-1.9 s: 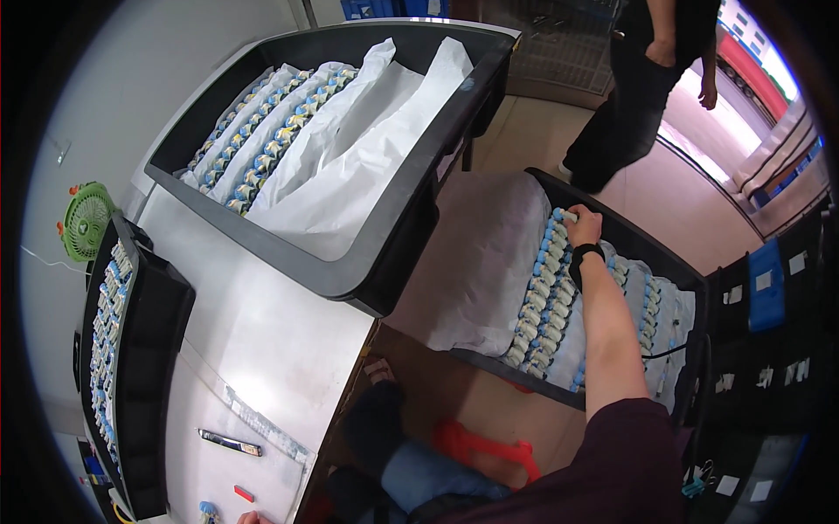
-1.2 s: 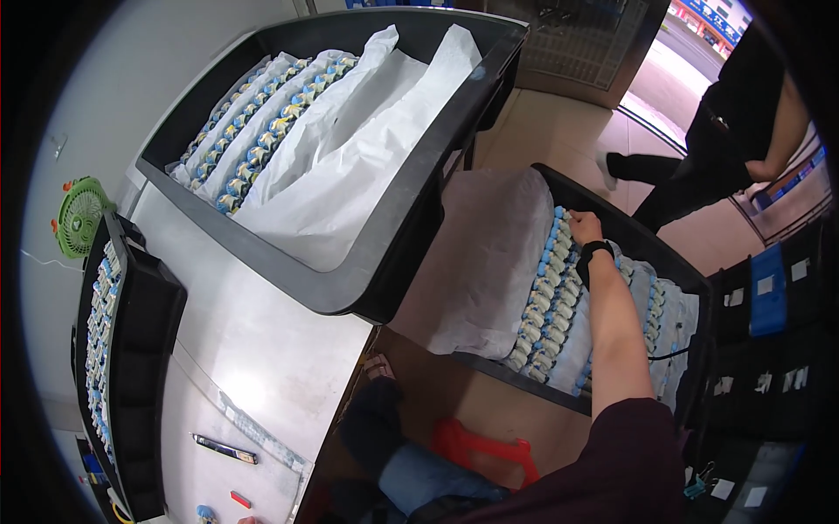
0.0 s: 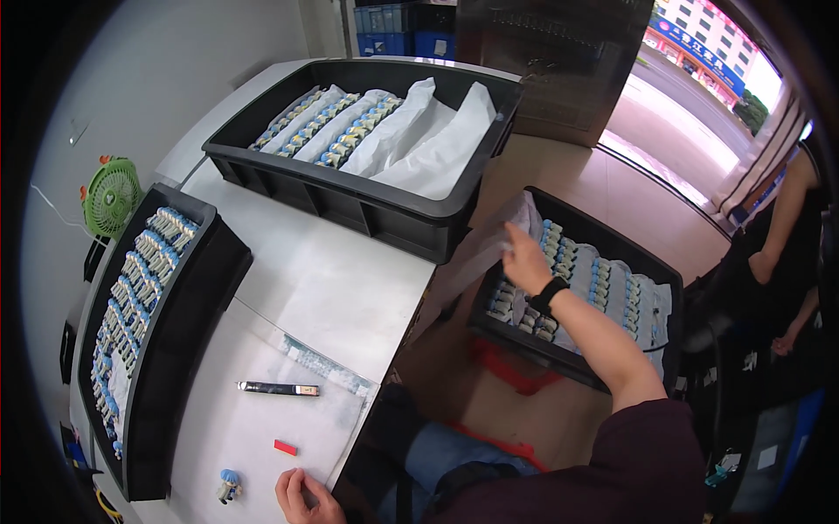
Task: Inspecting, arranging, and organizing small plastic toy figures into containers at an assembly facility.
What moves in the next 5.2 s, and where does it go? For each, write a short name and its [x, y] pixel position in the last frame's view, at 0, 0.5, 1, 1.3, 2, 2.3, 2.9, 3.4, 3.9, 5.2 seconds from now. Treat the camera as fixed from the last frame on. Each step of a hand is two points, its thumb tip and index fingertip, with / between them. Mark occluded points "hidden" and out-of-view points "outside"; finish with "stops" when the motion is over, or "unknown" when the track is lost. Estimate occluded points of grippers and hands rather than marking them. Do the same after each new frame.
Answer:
white tissue paper sheet: [485, 252] [578, 281] [578, 283] [580, 278] [607, 301] [604, 300] [596, 299] [592, 300] [598, 294] [555, 387]
left hand: [305, 477]/[299, 472] [309, 476]/[302, 472] [307, 477]/[300, 473] [304, 478]/[297, 474] [305, 477]/[300, 472] [303, 477]/[299, 473] [302, 483]/[299, 477] [301, 482]/[297, 477] [301, 482]/[297, 477] [322, 509]/[305, 492]
right hand: [511, 252]/[506, 229] [629, 338]/[637, 337] [669, 323]/[673, 324] [597, 316]/[623, 276] [685, 382]/[684, 383] [691, 344]/[704, 341] [579, 332]/[592, 288] [561, 262]/[565, 246] [553, 308]/[559, 286] [397, 395]/[393, 393]

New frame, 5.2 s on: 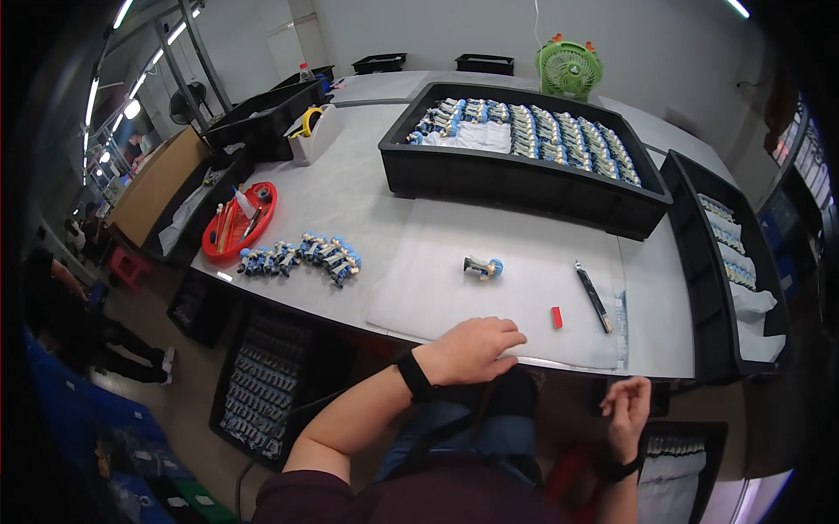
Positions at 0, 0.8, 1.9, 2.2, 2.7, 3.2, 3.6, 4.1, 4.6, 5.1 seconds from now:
blue-haired toy figure: [482, 269] [498, 302] [498, 306] [497, 305] [497, 304] [501, 309] [497, 311] [645, 389] [632, 494] hidden
left hand: [510, 360]/[519, 342] [499, 308]/[502, 280] [498, 317]/[496, 285] [499, 319]/[497, 285] [497, 315]/[495, 284] [495, 314]/[497, 288] [479, 308]/[489, 290] [464, 302]/[472, 289] [450, 293]/[457, 284] [456, 297]/[460, 286]
right hand: [622, 389]/[625, 386] [498, 322]/[509, 300] [502, 326]/[505, 306] [501, 326]/[506, 305] [501, 326]/[506, 305] [504, 328]/[515, 309] [518, 320]/[512, 309] [636, 404]/[645, 386] [626, 498]/[625, 501] [613, 497]/[611, 497]

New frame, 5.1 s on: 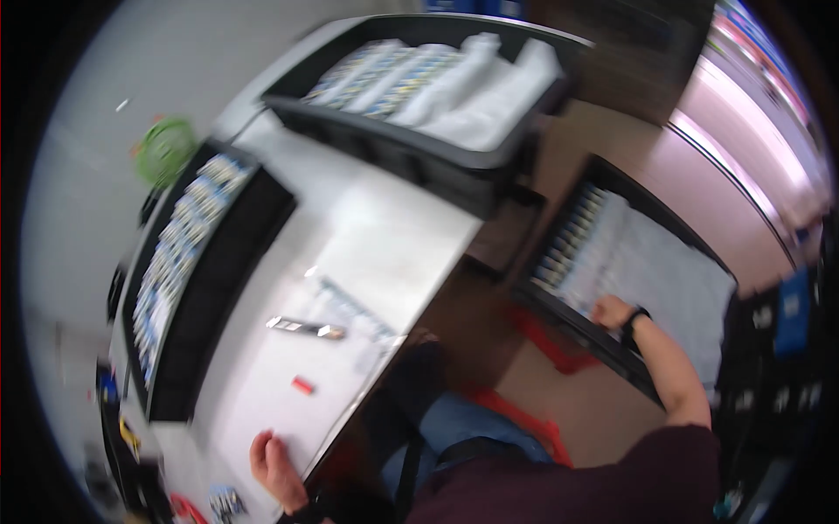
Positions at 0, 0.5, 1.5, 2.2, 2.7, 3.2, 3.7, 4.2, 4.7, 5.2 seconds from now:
bunch of four blue-haired toy figures: hidden [121, 388] [155, 328] [159, 329] [143, 327] [270, 416] [262, 416] stops
pair of blue-haired toy figures: hidden [154, 372] [154, 372] [154, 372] [154, 372] [154, 372] [154, 372] [154, 372] [140, 363] [124, 352]
left hand: [271, 443]/[265, 432] [262, 457]/[253, 447] [158, 346]/[151, 311] [165, 350]/[155, 320] [152, 341]/[140, 318] [266, 428]/[267, 398] [254, 411]/[241, 385] [141, 364]/[131, 346] [169, 374]/[161, 346] [136, 364]/[122, 336]
right hand: [598, 321]/[597, 321] [568, 276]/[568, 272] [387, 361]/[383, 356] [380, 363]/[373, 358] [381, 361]/[376, 355] [390, 323]/[386, 316] [384, 313]/[381, 304] [381, 351]/[377, 345] [375, 357]/[370, 351] [372, 359]/[367, 353]

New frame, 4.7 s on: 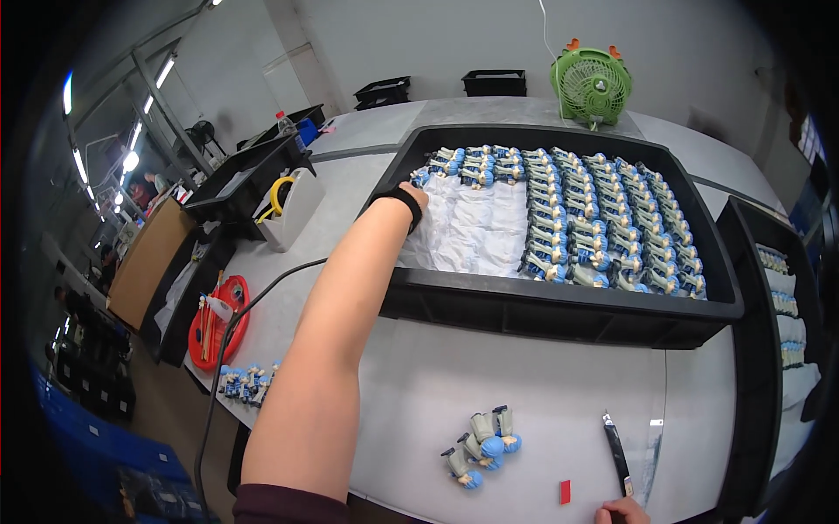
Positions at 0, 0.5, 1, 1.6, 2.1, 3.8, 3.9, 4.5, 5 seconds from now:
pair of blue-haired toy figures: [400, 208] [406, 184] [450, 388] [445, 413] stops
small red block: [565, 491] [565, 491] [565, 491] [589, 466] [602, 479] [602, 479] [602, 479] [602, 479] hidden
black utility knife: [617, 453] [617, 453] [617, 453] [613, 437] [617, 453] stops
black tray of toy figures: [553, 229] [553, 229] [553, 229] [553, 229] [537, 227] [528, 238] stops
handful of blue-haired toy figures: hidden hidden [433, 169] [433, 169] [433, 169] [433, 153] [433, 150] [435, 79] [557, 408]
blue-haired toy figure: hidden hidden hidden hidden [407, 185] [429, 193] [429, 192] [434, 275] [440, 382]
left hand: [397, 239]/[417, 207] [398, 208]/[419, 166] [418, 406]/[456, 395] [413, 398]/[439, 367] [388, 194]/[397, 170] [440, 207]/[440, 208] [440, 206]/[441, 207] [414, 175]/[420, 173] [426, 410]/[438, 401]
right hand: [605, 511]/[609, 506] [604, 511]/[607, 506] outside/[600, 512] [601, 472]/[608, 465] [691, 265]/[697, 245] [459, 180]/[436, 162] [458, 177]/[435, 158] [478, 106]/[464, 80] [568, 444]/[550, 399]

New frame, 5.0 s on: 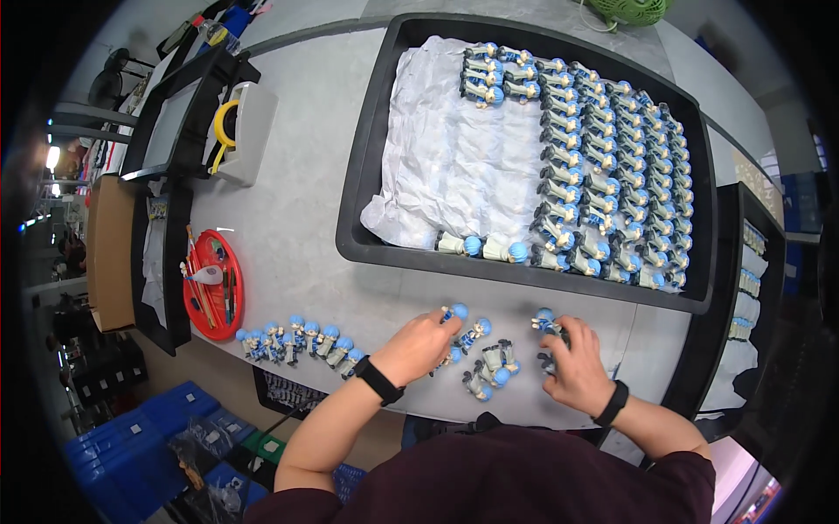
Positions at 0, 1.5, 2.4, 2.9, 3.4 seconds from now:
cluster of blue-haired toy figures: [481, 75] [489, 80] [507, 107] [450, 335] hidden
small bunch of blue-haired toy figures: [520, 75] [516, 74] [592, 348] hidden hidden
left hand: [446, 344]/[455, 335] [466, 111]/[490, 63] [486, 154]/[511, 93] [457, 348]/[448, 318] [498, 339]/[491, 294]
right hand: [556, 374]/[547, 343] [527, 101]/[524, 83] [594, 384]/[601, 356] [569, 353]/[568, 329] [569, 319]/[562, 296]

